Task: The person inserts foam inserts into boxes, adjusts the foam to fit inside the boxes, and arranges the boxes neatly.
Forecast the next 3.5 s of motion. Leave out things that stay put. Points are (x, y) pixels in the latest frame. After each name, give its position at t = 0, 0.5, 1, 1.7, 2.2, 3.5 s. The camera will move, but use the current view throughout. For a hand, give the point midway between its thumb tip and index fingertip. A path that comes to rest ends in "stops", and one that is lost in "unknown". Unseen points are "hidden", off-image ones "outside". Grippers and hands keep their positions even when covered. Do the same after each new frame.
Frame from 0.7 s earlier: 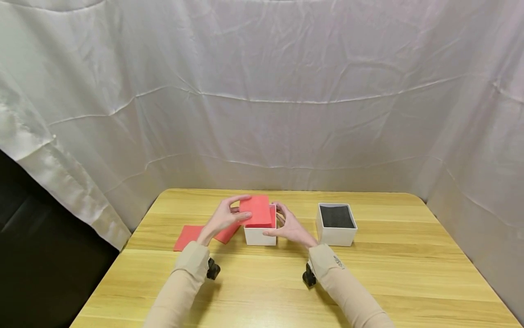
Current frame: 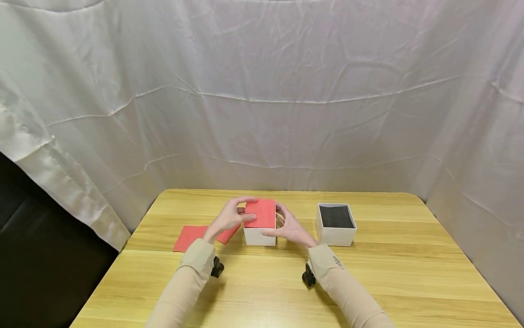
left hand: (259, 209) (261, 209) (261, 209) (261, 211) (261, 214) (265, 219)

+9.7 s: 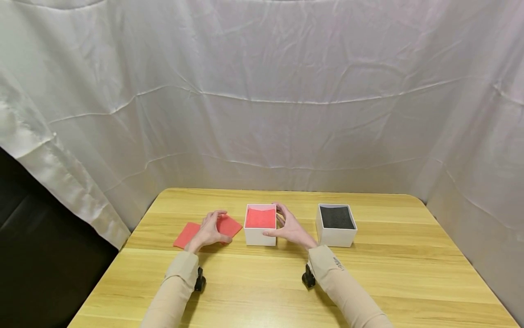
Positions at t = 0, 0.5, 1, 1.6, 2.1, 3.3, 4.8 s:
red foam square: (227, 228) (226, 227) (227, 227) (228, 226) (228, 224) (225, 215) (238, 203)
left hand: (230, 226) (229, 225) (229, 225) (230, 223) (229, 220) (222, 210) (231, 196)

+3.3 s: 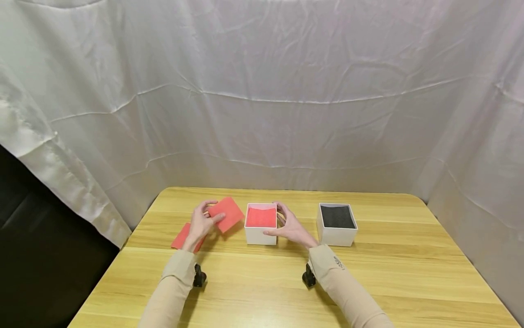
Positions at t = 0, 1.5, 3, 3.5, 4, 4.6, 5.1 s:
red foam square: (226, 214) (239, 202) (258, 209) (261, 212) stops
left hand: (223, 209) (231, 195) (252, 198) (258, 202) (259, 203) (260, 206) (260, 212)

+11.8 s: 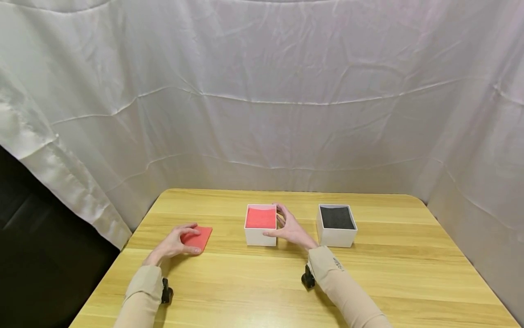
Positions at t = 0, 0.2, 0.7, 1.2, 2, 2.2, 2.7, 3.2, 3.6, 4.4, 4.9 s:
red foam square: (196, 239) (201, 237) (206, 233) (208, 233) (208, 234) (208, 232) (210, 227) (213, 219) (215, 212) (230, 205) (244, 208)
left hand: (202, 243) (205, 242) (207, 240) (209, 238) (208, 233) (207, 228) (208, 222) (209, 216) (211, 208) (226, 202) (240, 203)

